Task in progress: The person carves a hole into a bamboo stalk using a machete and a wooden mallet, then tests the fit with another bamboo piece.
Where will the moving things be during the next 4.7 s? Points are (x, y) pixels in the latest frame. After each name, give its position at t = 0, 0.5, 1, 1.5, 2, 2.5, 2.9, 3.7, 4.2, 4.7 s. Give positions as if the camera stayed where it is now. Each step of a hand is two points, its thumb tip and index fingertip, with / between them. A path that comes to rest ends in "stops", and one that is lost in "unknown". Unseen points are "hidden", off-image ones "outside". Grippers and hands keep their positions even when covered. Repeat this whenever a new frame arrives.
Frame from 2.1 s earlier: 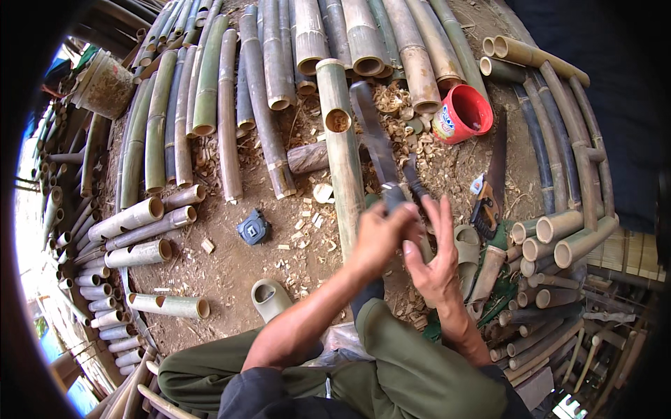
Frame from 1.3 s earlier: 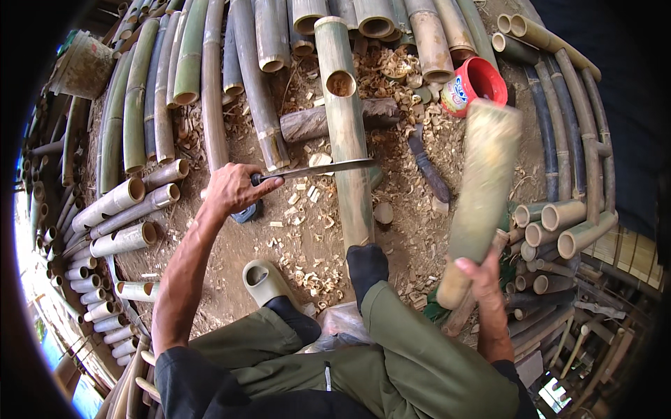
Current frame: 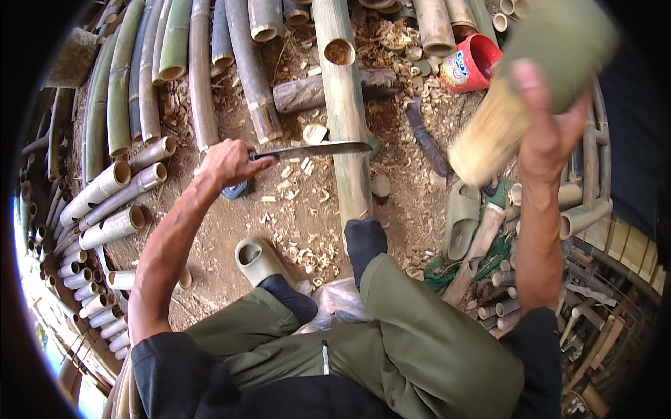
machete: (291, 153) (298, 152) (296, 136) (301, 194) (298, 201) (294, 195) (295, 191) (294, 183) (292, 185) (299, 190)
wooden mallet: (535, 84) (548, 88) (507, 102) (493, 131) (475, 141) (376, 272) (393, 256) (412, 193) (363, 302) (389, 285)
left hand: (275, 162)/(250, 164) (277, 163)/(255, 160) (277, 138)/(238, 133) (273, 211)/(264, 201) (269, 215)/(262, 205) (263, 206)/(256, 202) (270, 198)/(261, 194) (268, 194)/(261, 191) (266, 188)/(260, 187) (286, 206)/(262, 189)
right hand: (521, 77)/(532, 44) (557, 74)/(552, 54) (486, 118)/(501, 87) (473, 168)/(488, 127) (461, 182)/(479, 133) (410, 240)/(392, 225) (416, 225)/(398, 222) (436, 215)/(415, 178) (400, 272)/(378, 254) (428, 290)/(411, 251)

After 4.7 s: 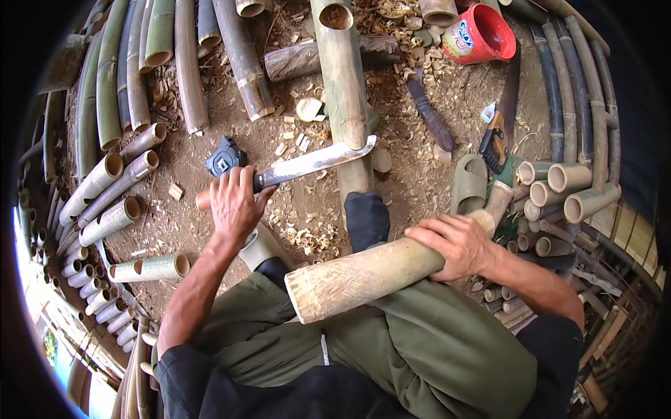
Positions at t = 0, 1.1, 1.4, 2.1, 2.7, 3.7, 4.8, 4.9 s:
machete: (288, 169) (286, 121) (277, 123) (268, 174) (283, 156) (268, 135) (229, 89) (229, 89)
wooden mallet: (388, 267) (396, 102) (382, 113) (460, 87) (391, 169) (395, 137) (368, 248) (368, 248)
small cut-out bamboo chip: hidden hidden hidden hidden (414, 198) (414, 198) (418, 191) (399, 179)
left hand: (275, 186)/(250, 170) (264, 133)/(234, 138) (265, 132)/(231, 141) (262, 172)/(240, 170) (257, 170)/(246, 156) (259, 142)/(239, 147) (282, 177)/(273, 164) (273, 177)/(266, 165)
right hand: (430, 271)/(411, 230) (414, 146)/(426, 78) (405, 155)/(406, 95) (435, 119)/(473, 50) (410, 157)/(384, 141) (434, 178)/(432, 115) (409, 190)/(415, 176) (397, 187)/(399, 169)

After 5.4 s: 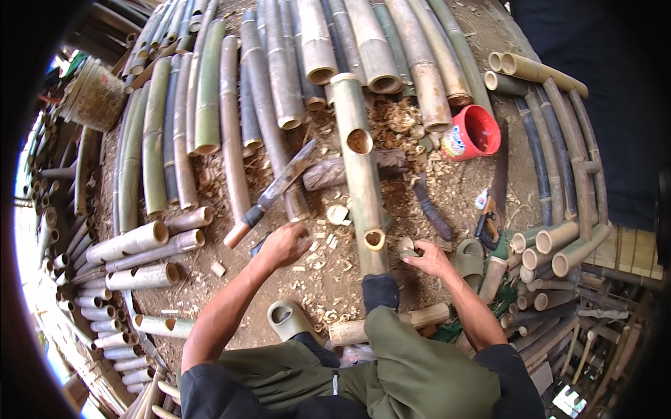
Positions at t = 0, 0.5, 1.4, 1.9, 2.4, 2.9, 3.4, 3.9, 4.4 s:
short carving knife: (431, 211) (425, 209) (401, 278) (394, 262) (393, 258) (398, 249) (348, 261) (357, 254) (361, 277)
left hand: (311, 241)/(304, 234) (360, 304)/(354, 299) (393, 257)/(405, 260) (393, 252)/(400, 260) (393, 249)/(402, 257) (415, 308)/(399, 278) (326, 282)/(319, 269) (334, 274)/(326, 264) (328, 289)/(332, 278)
right hand: (407, 259)/(411, 249) (426, 226)/(435, 212) (416, 283)/(413, 269) (407, 269)/(403, 256) (406, 263)/(404, 254) (392, 246)/(398, 258) (353, 246)/(337, 261) (359, 240)/(347, 250) (366, 266)/(353, 274)

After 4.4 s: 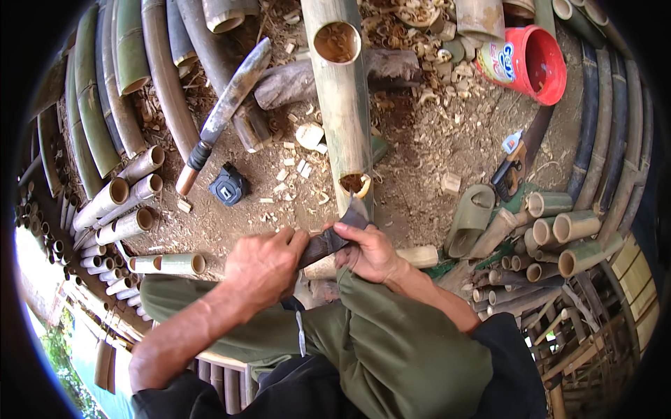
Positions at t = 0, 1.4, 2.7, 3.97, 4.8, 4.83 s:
short carving knife: (333, 237) (324, 210) (337, 231) (331, 220) (383, 227) (396, 220)
left hand: (290, 260)/(294, 245) (280, 221)/(277, 215) (306, 256)/(305, 241) (331, 247)/(322, 234) (374, 299)/(348, 252) (380, 291)/(353, 245)
right hand: (343, 218)/(326, 226) (332, 198)/(314, 197) (337, 223)/(329, 227) (324, 216)/(325, 222) (382, 234)/(368, 214) (387, 236)/(375, 215)

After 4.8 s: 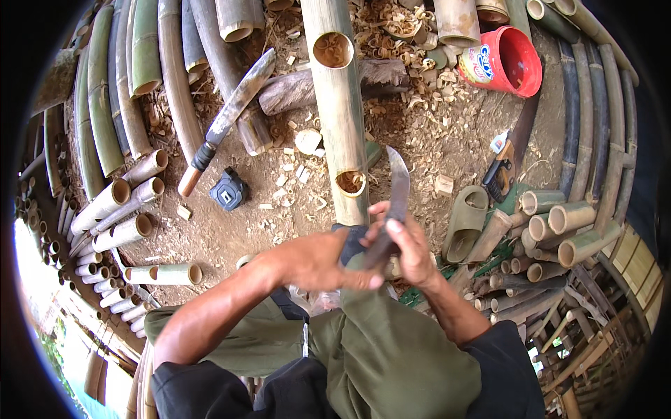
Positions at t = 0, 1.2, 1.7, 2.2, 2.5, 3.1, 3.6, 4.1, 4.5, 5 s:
short carving knife: (392, 215) (386, 216) (353, 222) (371, 226) (379, 221) (350, 225) (384, 199) (360, 196) (346, 235) (326, 196)
left hand: (380, 279)/(351, 243) (379, 202)/(396, 210) (353, 205)/(351, 229) (370, 209)/(383, 212) (374, 203)/(392, 202) (350, 211)/(349, 226) (382, 188)/(389, 191) (350, 202)/(376, 202) (338, 276)/(328, 241) (286, 211)/(281, 199)
right hand: (383, 229)/(372, 212) (397, 222)/(396, 209) (352, 242)/(355, 222) (390, 248)/(382, 226) (402, 236)/(395, 214) (348, 248)/(351, 219) (397, 211)/(396, 195) (373, 202)/(384, 198) (343, 220)/(341, 233) (343, 182)/(320, 188)

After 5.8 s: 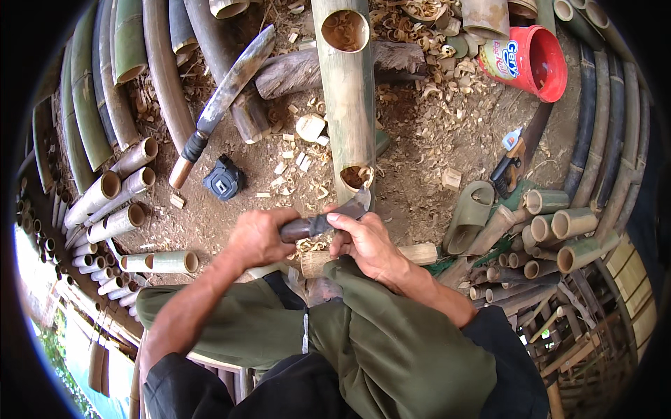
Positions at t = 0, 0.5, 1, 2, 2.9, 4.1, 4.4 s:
short carving knife: (327, 221) (366, 217) (335, 225) (414, 202) (364, 218) (454, 169) (454, 169)
slim brown bamboo pole: (165, 73) (165, 73) (165, 73) (165, 73) (165, 73) (68, 177) (125, 314)
left hand: (292, 241)/(295, 223) (354, 257)/(342, 238) (297, 252)/(299, 232) (388, 192)/(412, 194) (363, 201)/(347, 213) (235, 215)/(218, 164) (138, 257)/(131, 206)
right hand: (334, 215)/(325, 213) (359, 203)/(355, 210) (343, 216)/(331, 218) (416, 218)/(410, 198) (354, 225)/(358, 213) (393, 245)/(402, 226) (385, 238)/(395, 215)

